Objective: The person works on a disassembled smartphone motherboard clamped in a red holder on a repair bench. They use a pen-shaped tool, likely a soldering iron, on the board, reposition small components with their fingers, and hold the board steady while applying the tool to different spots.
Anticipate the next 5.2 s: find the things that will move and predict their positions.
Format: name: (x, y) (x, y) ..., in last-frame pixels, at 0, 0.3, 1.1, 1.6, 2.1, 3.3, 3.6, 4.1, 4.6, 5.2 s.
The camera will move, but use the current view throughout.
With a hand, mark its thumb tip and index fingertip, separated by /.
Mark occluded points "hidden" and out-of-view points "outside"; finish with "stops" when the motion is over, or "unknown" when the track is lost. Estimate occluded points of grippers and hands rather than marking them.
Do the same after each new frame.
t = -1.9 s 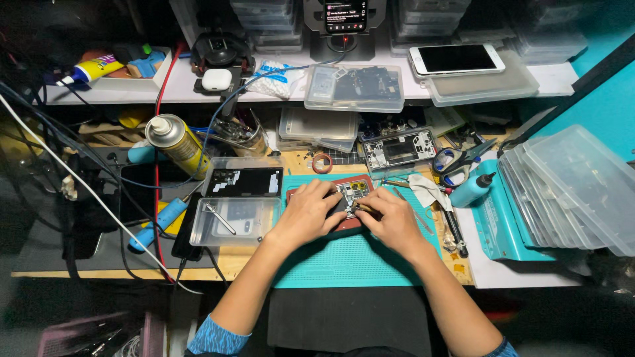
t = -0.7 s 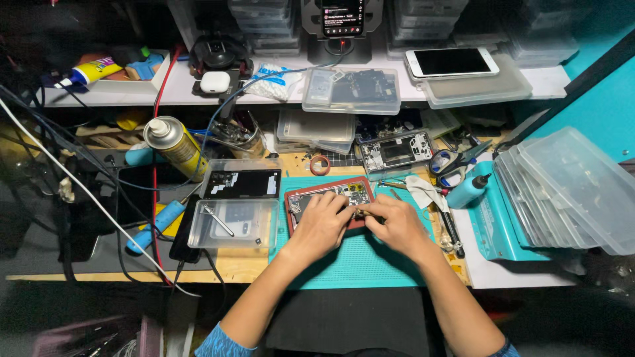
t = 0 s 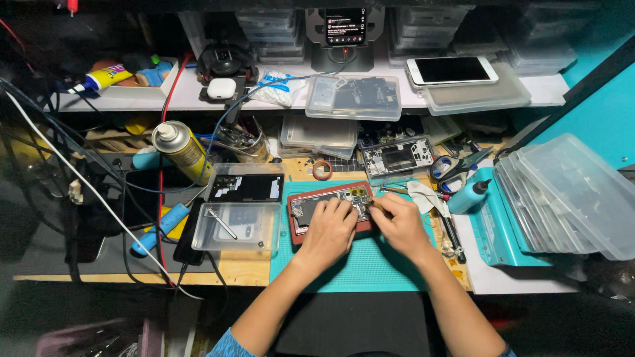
gold pen-shaped precision screwdriver: (379, 208) (391, 202) (276, 206) (262, 214) (342, 185) (393, 186) (394, 185) (392, 189) stops
left hand: (354, 226)/(355, 213) (353, 219)/(355, 208) (211, 202)/(213, 192) (215, 203)/(217, 194) (269, 189)/(271, 178) (363, 205)/(355, 186) (363, 201)/(359, 185) (364, 197)/(363, 185) (360, 194)/(360, 189) (354, 189)/(356, 184)
right hand: (374, 208)/(371, 201) (395, 187)/(386, 191) (269, 208)/(272, 208) (257, 215)/(260, 212) (332, 183)/(326, 184) (399, 176)/(387, 176) (400, 174)/(387, 176) (398, 177)/(386, 177) stops

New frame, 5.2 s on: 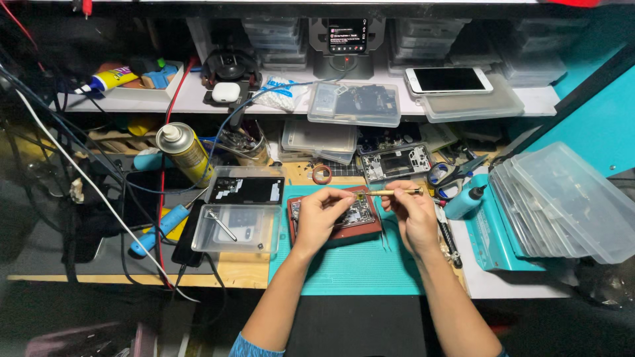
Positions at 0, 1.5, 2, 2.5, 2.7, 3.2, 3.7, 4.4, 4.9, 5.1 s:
gold pen-shaped precision screwdriver: (391, 192) (386, 193) (385, 193) (386, 192) (386, 192) (387, 193) (392, 192) (401, 188) (381, 180) (360, 177)
left hand: (357, 192)/(359, 187) (353, 197)/(348, 196) (353, 196)/(348, 196) (355, 199)/(349, 198) (356, 201)/(351, 199) (355, 200)/(349, 198) (332, 197)/(326, 199) (355, 237)/(352, 227) (350, 238)/(348, 229) (346, 238)/(344, 233)
right hand: (397, 185)/(388, 182) (389, 184)/(381, 183) (390, 184)/(382, 182) (389, 181)/(382, 182) (387, 182)/(380, 182) (389, 182)/(381, 183) (383, 190)/(385, 179) (389, 184)/(388, 174) (372, 182)/(375, 168) (357, 185)/(362, 159)

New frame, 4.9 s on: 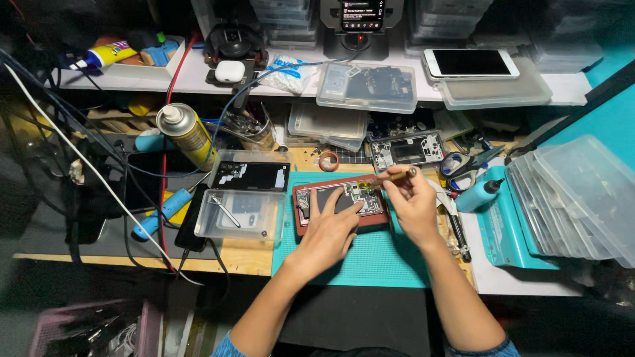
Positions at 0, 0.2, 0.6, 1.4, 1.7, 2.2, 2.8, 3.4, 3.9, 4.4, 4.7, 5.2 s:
gold pen-shaped precision screwdriver: (393, 177) (371, 172) (359, 177) (348, 188) (351, 190) (356, 182) (351, 183) (355, 183) (373, 181) (415, 178) (407, 181) (406, 182)
left hand: (356, 234)/(355, 226) (352, 234)/(351, 229) (349, 233)/(351, 227) (350, 235)/(349, 230) (359, 234)/(354, 228) (363, 227)/(358, 222) (359, 226)/(355, 221) (363, 224)/(358, 219) (368, 220)/(362, 215) (377, 189)/(370, 190) (373, 189)/(368, 190) (371, 190)/(367, 190)
right hand: (383, 178)/(387, 163) (367, 180)/(374, 153) (355, 185)/(355, 154) (339, 187)/(338, 158) (341, 189)/(339, 161) (346, 185)/(343, 158) (346, 186)/(339, 158) (350, 187)/(340, 161) (365, 183)/(367, 158) (413, 180)/(419, 167) (404, 184)/(410, 173) (404, 186)/(409, 176)

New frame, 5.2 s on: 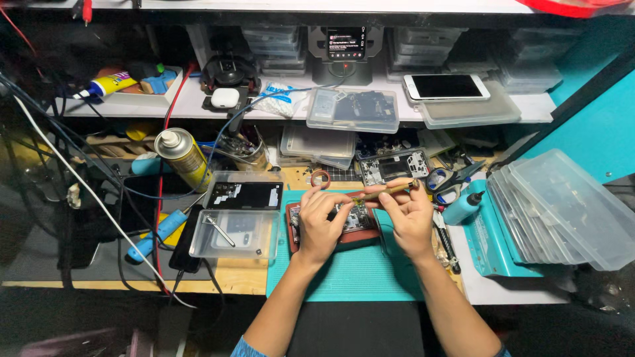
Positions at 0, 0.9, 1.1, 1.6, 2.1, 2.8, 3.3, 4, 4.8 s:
gold pen-shaped precision screwdriver: (387, 191) (385, 194) (385, 193) (383, 196) (380, 203) (359, 214) (345, 215) (343, 217) (351, 224)
left hand: (354, 199)/(350, 199) (355, 201)/(350, 202) (354, 201)/(352, 200) (351, 199)/(352, 197) (333, 203)/(330, 202) (340, 244)/(338, 236) (337, 241)/(341, 224) (339, 244)/(335, 235) (341, 242)/(336, 235)
right hand: (385, 195)/(389, 186) (382, 198)/(387, 188) (381, 197)/(387, 187) (376, 201)/(381, 191) (373, 207)/(374, 199) (358, 220)/(360, 189) (347, 221)/(344, 195) (337, 221)/(333, 199) (343, 222)/(333, 195)

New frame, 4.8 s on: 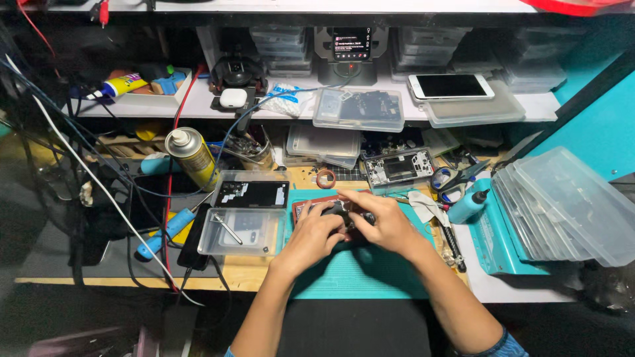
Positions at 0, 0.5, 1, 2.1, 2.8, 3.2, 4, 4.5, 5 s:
gold pen-shaped precision screwdriver: (359, 217) (358, 208) (360, 208) (361, 212) (393, 196) (392, 198) (393, 200) (402, 203) (395, 196)
left hand: (349, 235)/(344, 228) (348, 234)/(345, 226) (350, 232)/(346, 226) (350, 229)/(346, 225) (365, 211)/(359, 208) (362, 211)/(356, 209) (367, 212)/(360, 211) (370, 219)/(356, 203) (359, 229)/(343, 204)
right hand: (352, 215)/(342, 189) (353, 212)/(350, 187) (351, 211)/(349, 189) (360, 215)/(351, 187) (390, 203)/(406, 171) (390, 205)/(406, 172) (390, 207)/(405, 174) (396, 210)/(412, 180) (391, 203)/(401, 174)

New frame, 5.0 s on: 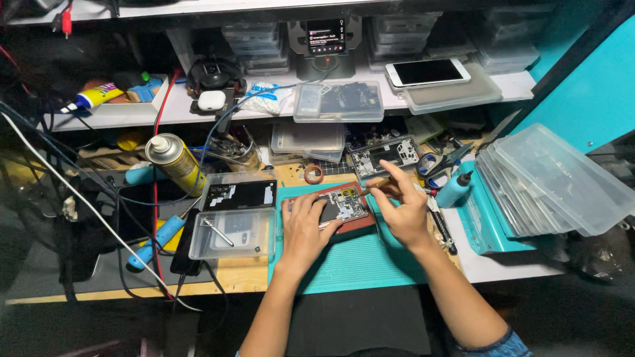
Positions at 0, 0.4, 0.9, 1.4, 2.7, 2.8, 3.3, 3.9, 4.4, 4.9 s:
gold pen-shaped precision screwdriver: (377, 182) (342, 169) (336, 168) (330, 173) (332, 177) (329, 178) stops
left hand: (345, 218)/(328, 195) (348, 216)/(329, 186) (345, 216)/(328, 186) (347, 217)/(330, 187) (337, 202)/(335, 190) stops
right hand: (374, 189)/(381, 160) (340, 174)/(338, 146) (337, 173)/(333, 148) (329, 179)/(320, 154) (327, 179)/(316, 152) (322, 178)/(314, 153) (326, 181)/(313, 155) stops

